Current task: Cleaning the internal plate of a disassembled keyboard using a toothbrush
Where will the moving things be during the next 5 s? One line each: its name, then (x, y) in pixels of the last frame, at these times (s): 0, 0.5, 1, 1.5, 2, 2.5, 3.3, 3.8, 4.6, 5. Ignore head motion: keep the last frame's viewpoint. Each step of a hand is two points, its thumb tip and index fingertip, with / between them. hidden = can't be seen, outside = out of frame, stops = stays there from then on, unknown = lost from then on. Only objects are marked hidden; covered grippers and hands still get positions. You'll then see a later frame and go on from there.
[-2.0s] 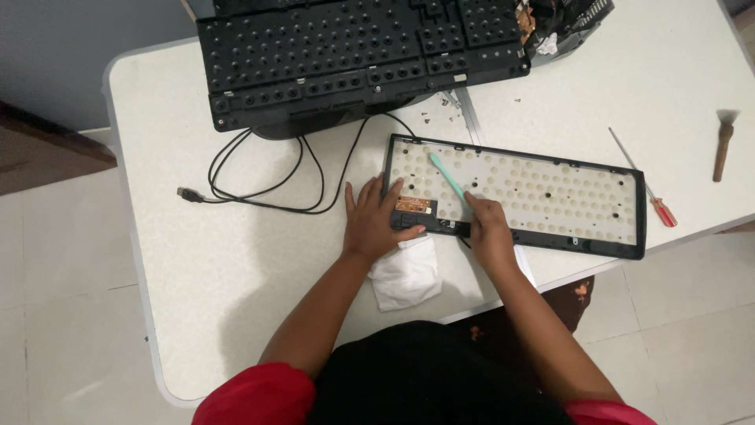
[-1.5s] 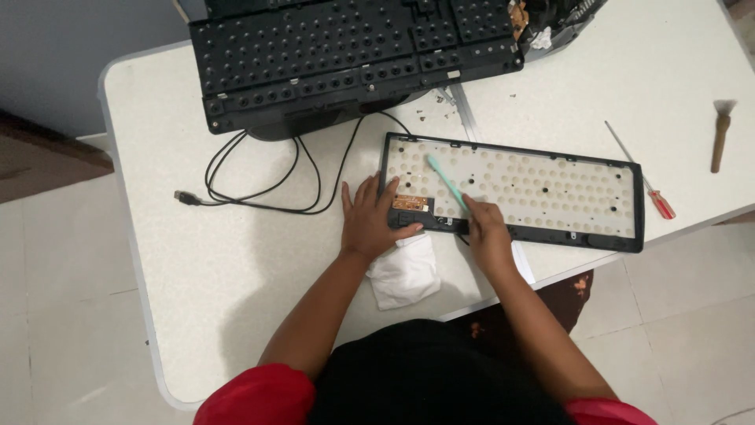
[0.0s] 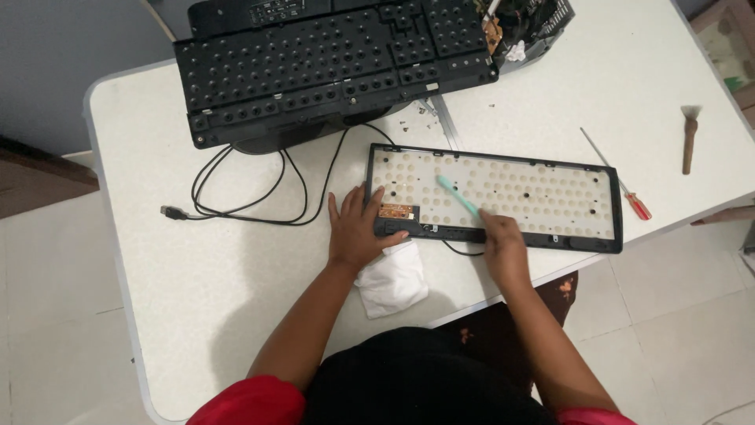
mint green toothbrush: (464, 201) (507, 208) (528, 192) (551, 193) (605, 202) (628, 203) (620, 204) (621, 210) (512, 212) (476, 205)
white folded cloth: (392, 280) (392, 280) (392, 280) (392, 280) (392, 280) (398, 304) (369, 267) stops
left hand: (406, 235)/(383, 189) (407, 237)/(382, 188) (406, 237)/(381, 189) (404, 237)/(380, 190) (403, 234)/(381, 189) (398, 294)/(403, 283) (362, 224)/(357, 202) (362, 219)/(354, 195) (368, 210)/(357, 191) (368, 212)/(357, 191)
right hand: (492, 236)/(480, 214) (530, 245)/(524, 222) (544, 226)/(539, 203) (568, 230)/(566, 206) (597, 228)/(617, 217) (620, 230)/(620, 229) (615, 230)/(615, 231) (616, 236)/(614, 234) (528, 244)/(531, 224) (504, 233)/(495, 214)

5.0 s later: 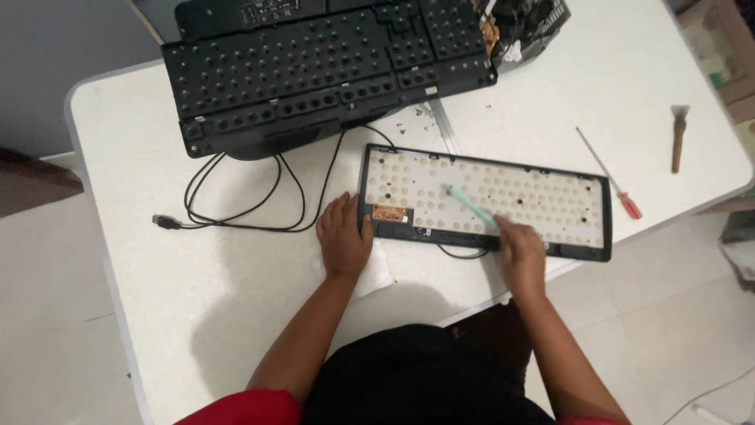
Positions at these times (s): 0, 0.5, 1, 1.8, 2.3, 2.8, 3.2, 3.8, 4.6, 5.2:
mint green toothbrush: (475, 209) (437, 203) (421, 202) (479, 212) (520, 202) (523, 206) (491, 214) (488, 211) (507, 196) (506, 207)
left hand: (368, 218)/(357, 197) (369, 217)/(357, 195) (369, 216)/(358, 193) (367, 217)/(374, 198) stops
right hand: (503, 237)/(495, 218) (470, 224)/(455, 212) (451, 218)/(439, 208) (509, 244)/(499, 224) (542, 238)/(534, 218) (542, 239)/(537, 219) (518, 246)/(509, 227) (514, 238)/(512, 217) (525, 236)/(520, 214) (526, 243)/(523, 220)

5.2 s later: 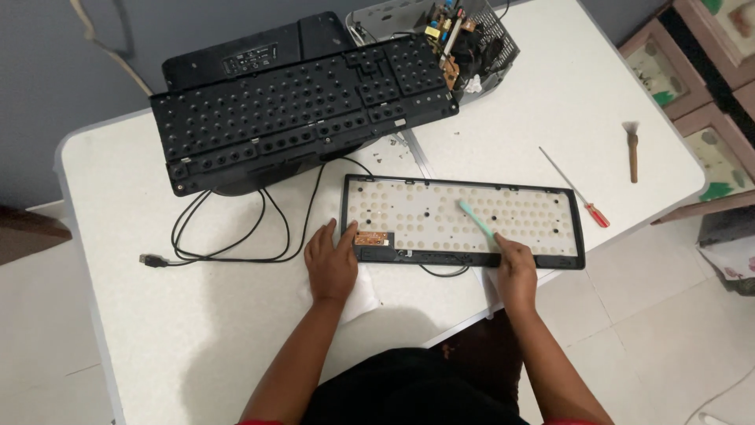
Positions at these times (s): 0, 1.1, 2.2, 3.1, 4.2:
mint green toothbrush: (481, 224) (453, 232) (436, 227) (518, 249) (509, 246)
right hand: (504, 257)/(498, 236) (480, 266)/(469, 242) (468, 252)/(451, 237) (541, 289)/(533, 267) (530, 283)/(523, 265)

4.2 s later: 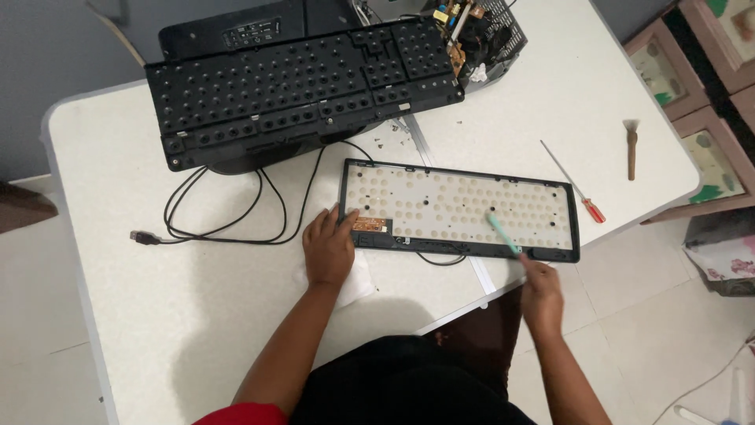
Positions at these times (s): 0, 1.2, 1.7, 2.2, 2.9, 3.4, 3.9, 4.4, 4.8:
mint green toothbrush: (507, 238) (570, 251) (569, 222) (505, 205) (494, 216) (483, 226) (564, 227) (503, 236) (480, 235)
right hand: (526, 275)/(520, 257) (577, 289)/(577, 270) (577, 261)/(576, 241) (516, 239)/(512, 223) (514, 251)/(509, 233) (508, 259)/(500, 243) (573, 257)/(570, 244) (514, 266)/(512, 253) (501, 276)/(494, 253)

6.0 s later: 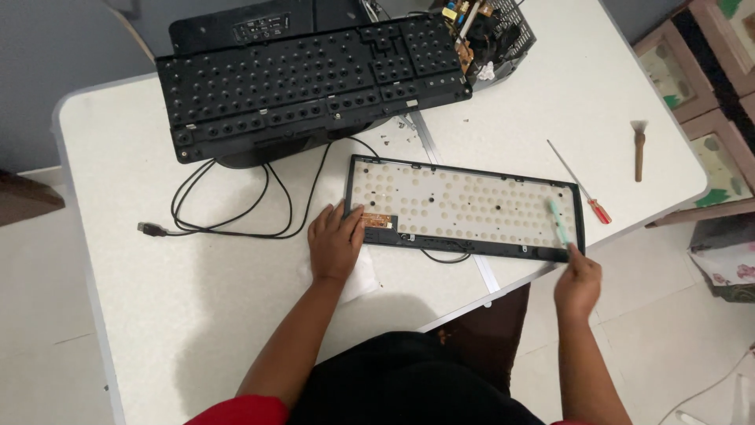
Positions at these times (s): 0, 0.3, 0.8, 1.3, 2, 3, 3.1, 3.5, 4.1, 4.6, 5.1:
mint green toothbrush: (562, 227) (458, 219) (516, 221) (554, 223) (546, 205) (446, 222) (417, 221) (419, 232) (417, 225) (539, 247) (553, 230)
right hand: (573, 259)/(571, 244) (486, 259)/(474, 236) (532, 262)/(528, 239) (560, 258)/(562, 243) (560, 238)/(555, 219) (473, 262)/(463, 241) (445, 256)/(433, 235) (450, 253)/(437, 239) (449, 249)/(435, 235) (557, 286)/(551, 264) (563, 271)/(562, 249)

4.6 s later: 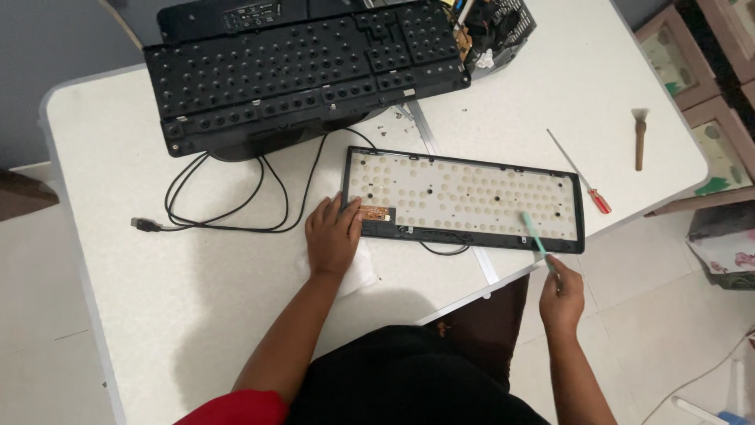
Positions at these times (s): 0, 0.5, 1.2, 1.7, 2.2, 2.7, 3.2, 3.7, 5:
mint green toothbrush: (537, 240) (552, 222) (523, 208) (521, 200) (579, 217) (546, 219) (527, 205) (523, 210) (537, 216)
left hand: (359, 215)/(358, 201) (355, 216)/(354, 201) (348, 219)/(340, 229) (355, 217)/(350, 200) (356, 215)/(353, 200) (357, 215)/(355, 199) (356, 214)/(347, 192) (357, 214)/(354, 198) (355, 215)/(356, 196)
right hand: (555, 279)/(549, 257) (561, 263)/(560, 241) (537, 244)/(534, 223) (535, 238)/(532, 216) (583, 251)/(585, 231) (560, 255)/(557, 236) (540, 244)/(537, 222) (539, 249)/(536, 228) (547, 248)/(547, 232)

